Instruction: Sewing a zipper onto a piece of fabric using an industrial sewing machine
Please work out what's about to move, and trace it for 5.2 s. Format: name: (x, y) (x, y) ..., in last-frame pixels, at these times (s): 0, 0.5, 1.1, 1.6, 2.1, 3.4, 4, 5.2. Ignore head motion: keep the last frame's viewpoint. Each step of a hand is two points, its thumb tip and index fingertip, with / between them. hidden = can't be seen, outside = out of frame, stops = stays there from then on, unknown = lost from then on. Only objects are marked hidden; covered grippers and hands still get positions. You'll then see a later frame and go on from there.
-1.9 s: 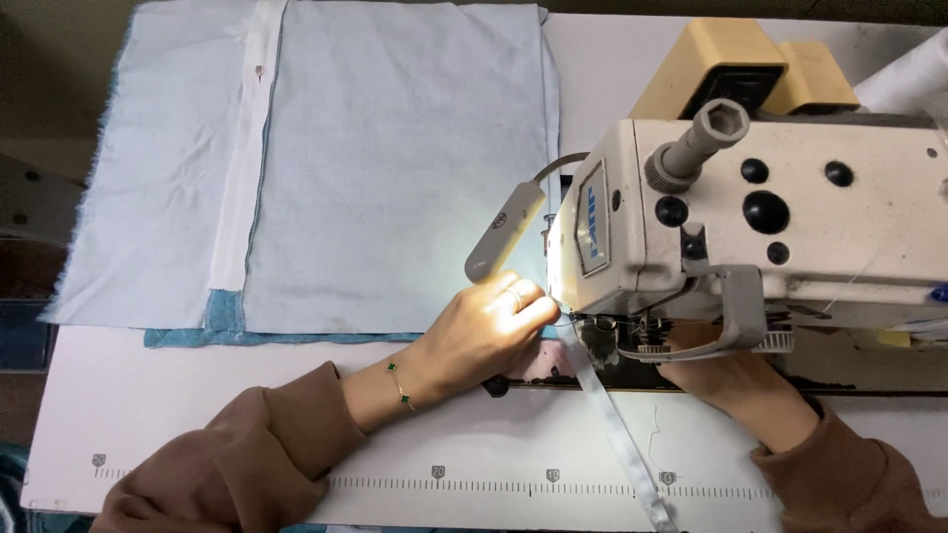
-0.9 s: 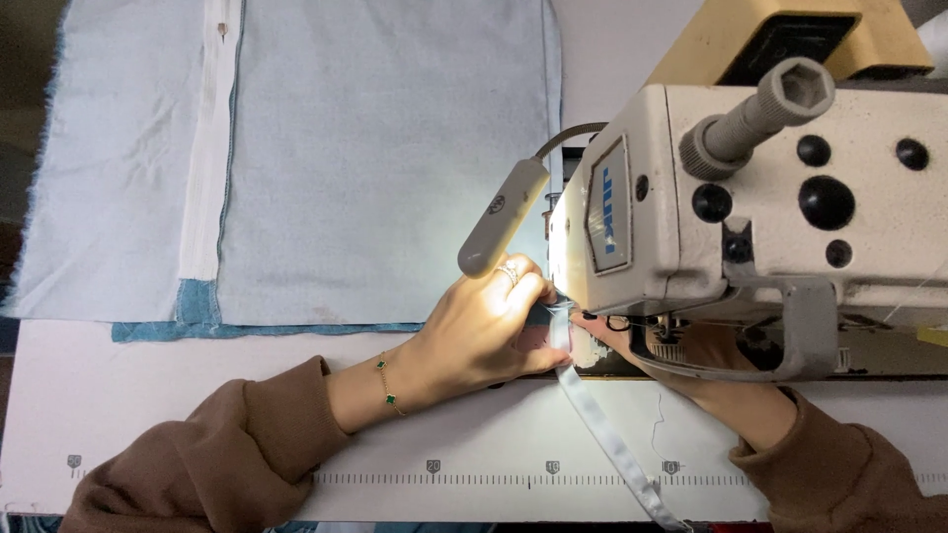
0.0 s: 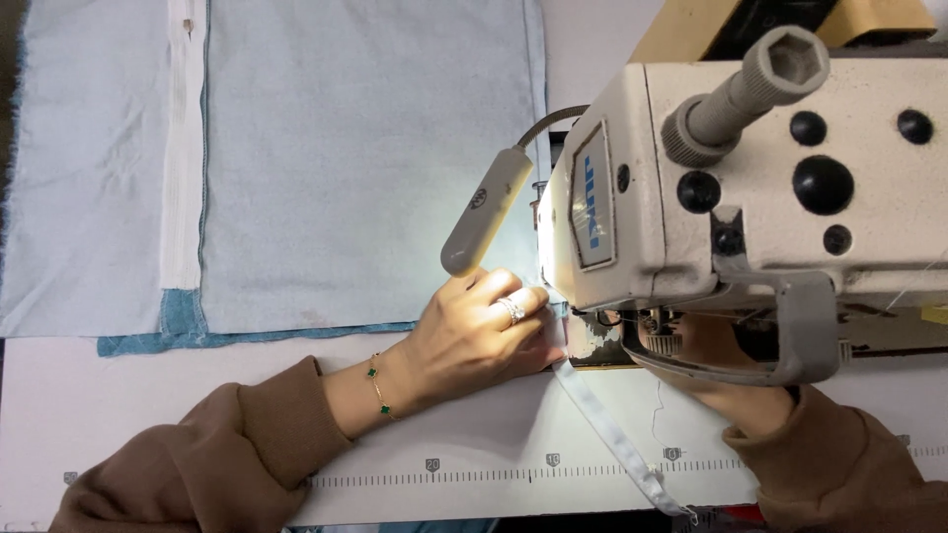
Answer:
light blue fabric cover with zipper: (281, 163) (276, 165) (262, 150) (247, 159) (236, 416) (255, 461) (247, 429) (274, 472)
long white tape strip: (604, 422) (602, 417) (614, 411) (619, 399) (617, 394) (639, 494) (663, 412) (644, 397)
left hand: (563, 339)/(539, 320) (552, 342)/(538, 329) (484, 318)/(512, 305) (109, 323)/(185, 267) outside (564, 343)/(536, 348) (540, 340)/(544, 370) outside
right hand: (678, 301)/(687, 284) (572, 334)/(554, 314) (577, 322)/(555, 301) (658, 334)/(646, 304) (615, 441)/(630, 440) (584, 449)/(573, 445) (615, 385)/(612, 373) (605, 399)/(608, 400)

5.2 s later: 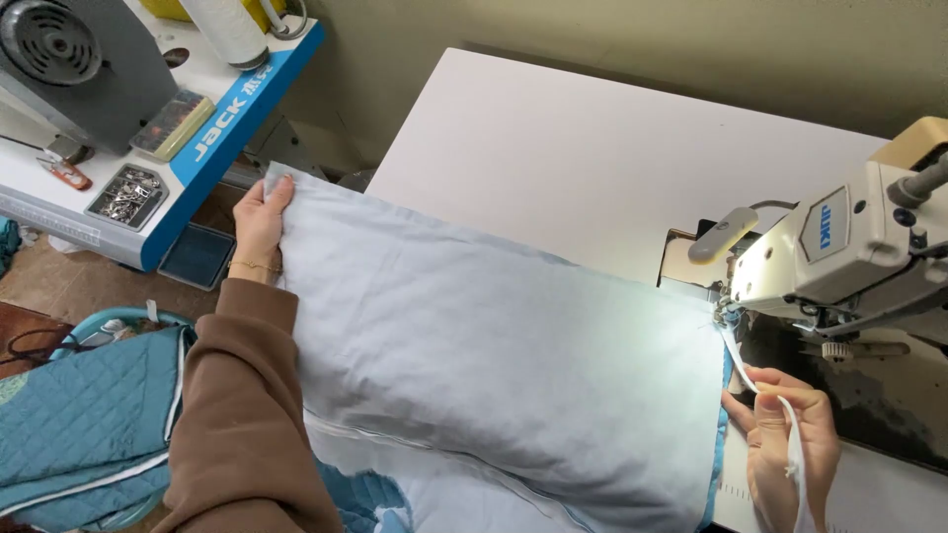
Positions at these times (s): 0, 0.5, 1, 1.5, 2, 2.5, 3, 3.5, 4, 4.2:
light blue fabric cover with zipper: (489, 363) (495, 352) (489, 349) (505, 345) (516, 337) (519, 337) (517, 297) (524, 265) (522, 251) (527, 258)
long white tape strip: (789, 417) (783, 414) (806, 430) (766, 453) (722, 460) (725, 463) (733, 456) (726, 416) (733, 421) (734, 421)
left hand: (289, 180)/(291, 185) (207, 167)/(214, 187) (619, 341)/(590, 302) (696, 373)/(690, 372) (727, 366)/(715, 374) (742, 371)/(728, 376) (723, 359)/(722, 358) (703, 323)/(730, 317) (716, 313)/(732, 310) (712, 320)/(724, 307)
right hand: (765, 392)/(765, 397) (759, 389)/(760, 396) (786, 381)/(780, 383) (753, 412)/(743, 399) (751, 411)/(731, 412) (748, 418)/(730, 415) (746, 357)/(737, 348) (736, 348)/(732, 323) (739, 338)/(739, 315) (762, 362)/(754, 345)

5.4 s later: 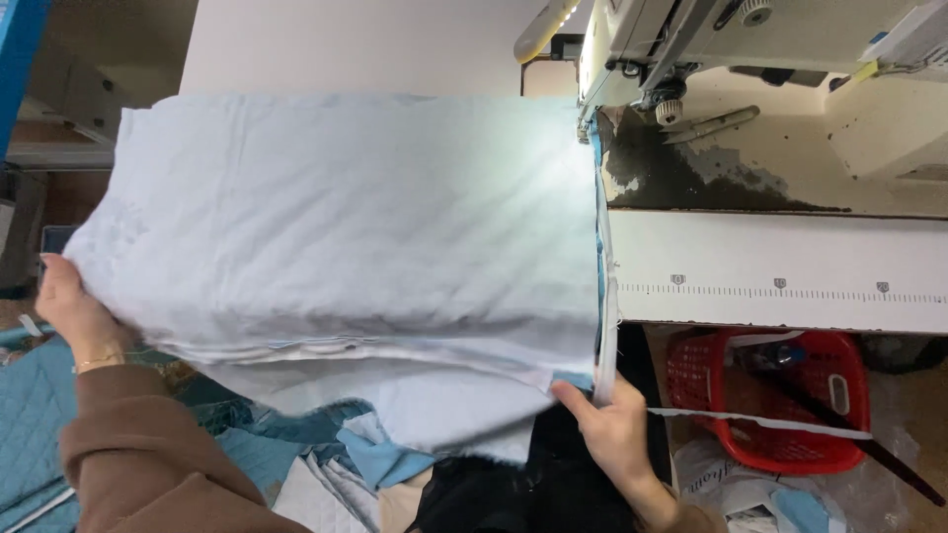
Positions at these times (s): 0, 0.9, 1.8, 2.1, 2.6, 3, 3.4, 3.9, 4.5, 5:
light blue fabric cover with zipper: (355, 252) (367, 250) (371, 251) (369, 252) (369, 253) (371, 257) (362, 258) (381, 260) (373, 254) (373, 259)
long white tape strip: (607, 348) (601, 359) (593, 405) (586, 391) (594, 384) (587, 369) (583, 361) (593, 386) (592, 384) (593, 376)
left hand: (55, 249)/(93, 267) (590, 401)/(567, 386) (581, 395)/(573, 383) (585, 421)/(598, 440) (555, 420)/(591, 407) (409, 378)/(425, 348) (577, 376)/(565, 377) (589, 482)/(608, 503) (595, 480)/(607, 509) (425, 343)/(390, 338)
right hand: (559, 387)/(566, 365) (552, 401)/(561, 380) (593, 495)/(576, 496) (617, 390)/(607, 377) (581, 384)/(566, 384) (566, 398)/(557, 364) (583, 401)/(556, 389) (585, 429)/(563, 405) (572, 430)/(576, 433) (575, 432)/(588, 435)

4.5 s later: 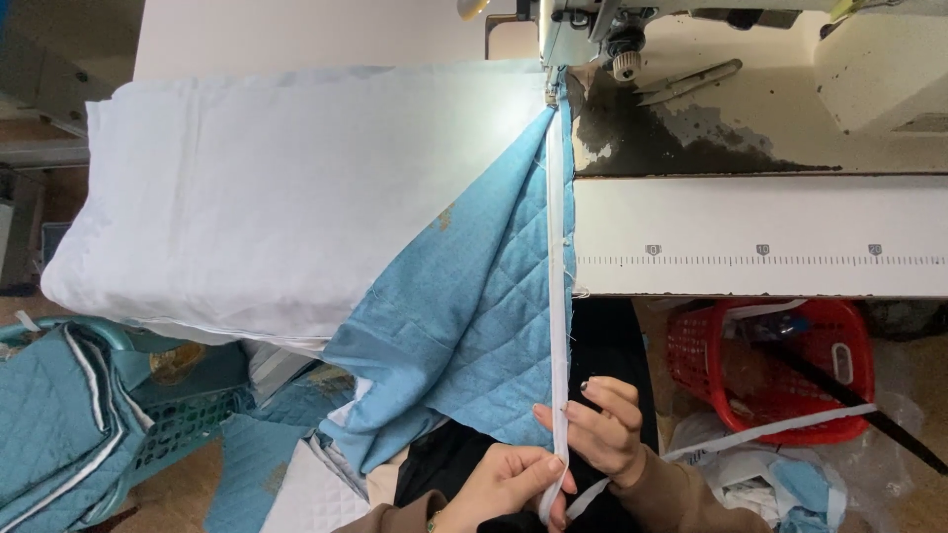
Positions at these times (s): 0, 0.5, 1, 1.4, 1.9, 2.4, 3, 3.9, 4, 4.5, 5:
light blue fabric cover with zipper: (326, 237) (321, 242) (319, 246) (330, 243) (335, 252) (357, 271) (306, 209) (321, 68) (313, 50) (331, 86) (306, 91)
long white tape strip: (560, 363) (554, 355) (672, 392) (676, 393) (670, 390) (570, 458) (725, 377) (621, 278) (611, 267) (560, 218) (562, 235)
left hand: (563, 460)/(574, 488) (384, 326)/(352, 323) (540, 426)/(533, 427) (554, 431)/(541, 425) (273, 238)/(256, 219) (135, 142)/(114, 146) (533, 60)/(536, 62) outside outside outside (279, 95)/(262, 64)
right hand: (539, 410)/(542, 413) (535, 412)/(549, 415) (551, 427)/(548, 424) (556, 411)/(565, 420) (547, 423)/(559, 421) (586, 442)/(560, 429) (546, 413)/(536, 395) (555, 269)/(540, 267) (568, 243)/(549, 248) (532, 241)/(528, 216) (529, 257)/(533, 206)

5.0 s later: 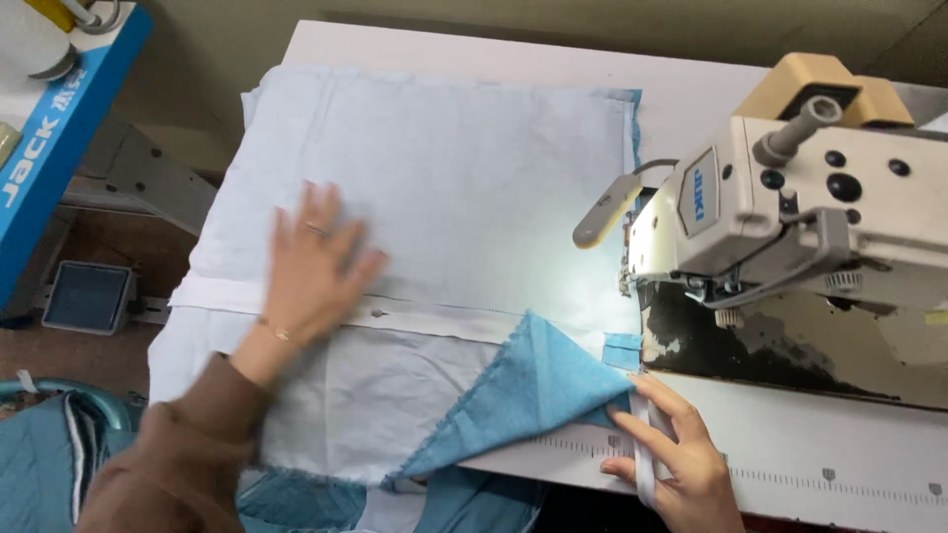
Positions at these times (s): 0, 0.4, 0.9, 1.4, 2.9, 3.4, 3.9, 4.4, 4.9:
light blue fabric cover with zipper: (407, 266) (423, 281) (461, 292) (460, 289) (462, 274) (472, 275) (464, 280) (451, 286) (444, 273)
long white tape strip: (644, 452) (634, 498) (662, 497) outside (660, 456) (663, 449) (659, 442) (660, 452) (642, 462)
metal thread snips: (762, 299) (762, 299) (762, 299) (762, 299) (675, 415) (666, 414) (669, 417) (760, 389) (841, 375)
left hand: (379, 262)/(364, 225) (616, 447)/(603, 419) (617, 465)/(634, 427) (626, 478)/(634, 475) (597, 454)/(605, 452) (644, 433)/(630, 406) (666, 439)/(636, 410) (660, 441)/(634, 408) (623, 430)/(615, 430)
right hand: (605, 464)/(615, 413) outside/(627, 525) outside outside/(647, 529) (674, 423)/(680, 411) (673, 411)/(671, 408) (673, 416)/(674, 414) (730, 403)/(744, 382) (645, 479)/(636, 450)

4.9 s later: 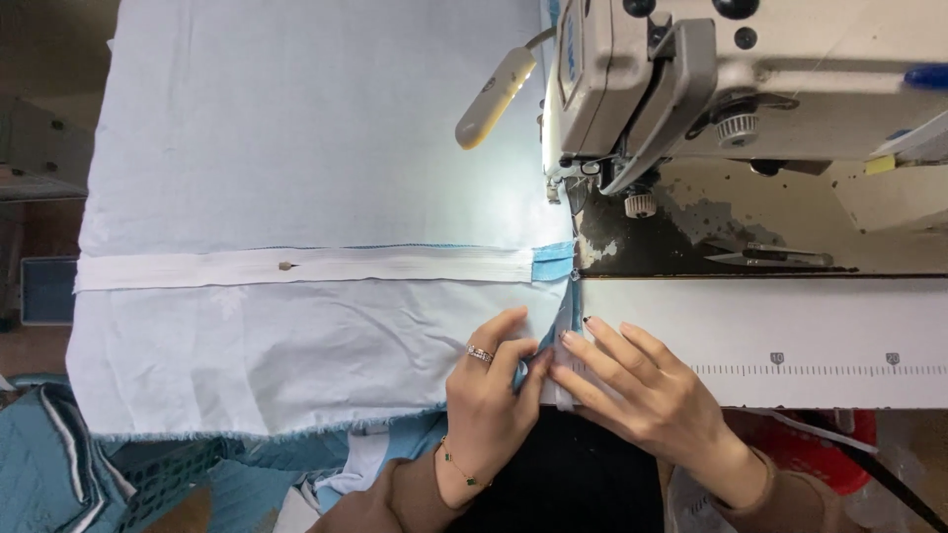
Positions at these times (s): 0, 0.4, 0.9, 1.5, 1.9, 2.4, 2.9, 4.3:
light blue fabric cover with zipper: (318, 207) (331, 204) (332, 216) (319, 234) (311, 220) (308, 226) (327, 204) (307, 103)
long white tape strip: (563, 378) (579, 336) (584, 336) (551, 416) (555, 413) (561, 408) (779, 426) (596, 299)
left hand: (542, 348)/(533, 350) (551, 352)/(560, 358) (554, 367)/(585, 368) (40, 321)/(108, 325) (19, 303)/(50, 311) (156, 285)/(72, 239) (553, 139)/(560, 70) (518, 253)/(515, 195)
right hand: (569, 394)/(557, 367) (564, 400)/(557, 382) (575, 389)/(583, 395) (555, 386)/(544, 372) (588, 389)/(561, 347) (555, 373)/(534, 367) (566, 366)/(560, 364) (562, 261)/(559, 234)

